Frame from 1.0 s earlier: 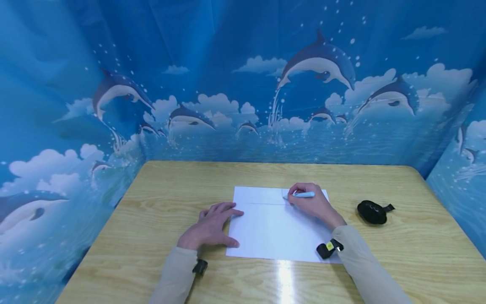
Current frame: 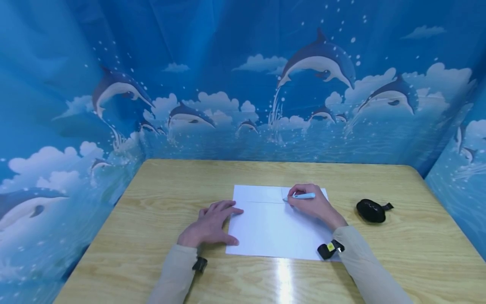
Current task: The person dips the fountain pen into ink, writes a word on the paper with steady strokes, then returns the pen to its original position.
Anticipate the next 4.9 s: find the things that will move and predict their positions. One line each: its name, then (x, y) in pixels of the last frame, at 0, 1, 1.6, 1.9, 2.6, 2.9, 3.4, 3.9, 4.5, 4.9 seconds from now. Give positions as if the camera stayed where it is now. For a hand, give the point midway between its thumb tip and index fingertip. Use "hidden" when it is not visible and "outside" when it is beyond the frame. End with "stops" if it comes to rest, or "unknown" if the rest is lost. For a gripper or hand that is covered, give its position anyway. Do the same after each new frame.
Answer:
light blue pen: (300, 197) (301, 198) (301, 199) (301, 200) (300, 202) (300, 203) (299, 204) (298, 206) (297, 208) (295, 210)
right hand: (287, 198) (287, 200) (288, 203) (288, 204) (287, 206) (287, 207) (286, 209) (284, 211) (283, 214) (281, 215)

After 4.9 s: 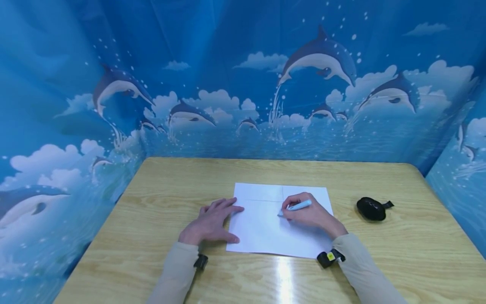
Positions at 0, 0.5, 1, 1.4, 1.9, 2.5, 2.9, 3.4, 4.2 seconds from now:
light blue pen: (295, 208) (294, 208) (291, 210) (289, 212) (286, 212) (284, 214) (281, 216) (277, 219) (272, 222)
right hand: (281, 213) (279, 215) (277, 216) (274, 218) (271, 221) (269, 222) (266, 226) (263, 230) (258, 233)

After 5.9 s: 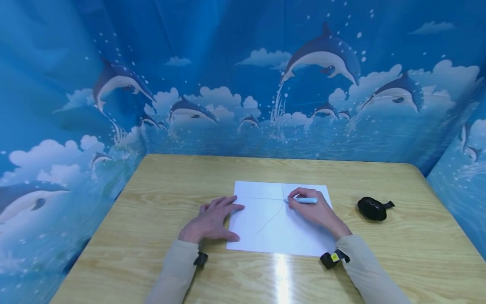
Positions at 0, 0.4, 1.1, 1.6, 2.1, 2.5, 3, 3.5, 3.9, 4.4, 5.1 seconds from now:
light blue pen: (301, 200) (301, 200) (302, 200) (302, 202) (304, 203) (304, 205) (305, 207) (307, 209) (308, 210) (310, 213) (313, 219)
right hand: (288, 200) (287, 200) (288, 200) (289, 203) (290, 205) (291, 206) (292, 208) (293, 211) (293, 212) (295, 215) (298, 220)

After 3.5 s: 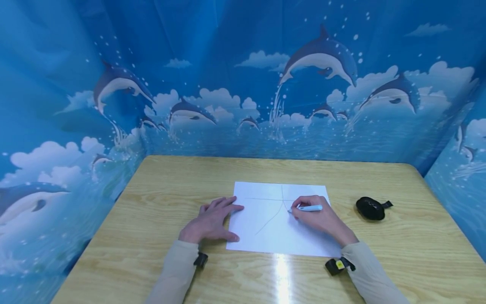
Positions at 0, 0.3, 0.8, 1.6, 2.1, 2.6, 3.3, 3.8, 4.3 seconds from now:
light blue pen: (306, 209) (307, 210) (309, 213) (312, 218) (315, 222) (318, 224) (321, 228) (323, 231) (325, 233)
right hand: (292, 211) (292, 212) (295, 215) (297, 220) (298, 224) (301, 227) (304, 231) (306, 234) (307, 235)

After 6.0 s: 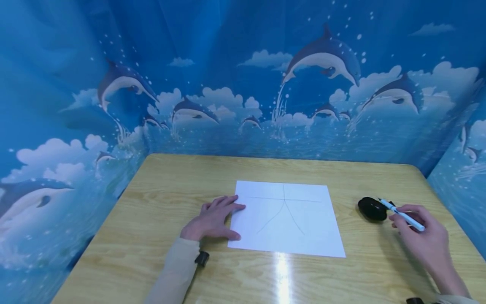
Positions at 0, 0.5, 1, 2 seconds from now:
right hand: (395, 213) (405, 216) (402, 219) (398, 220)

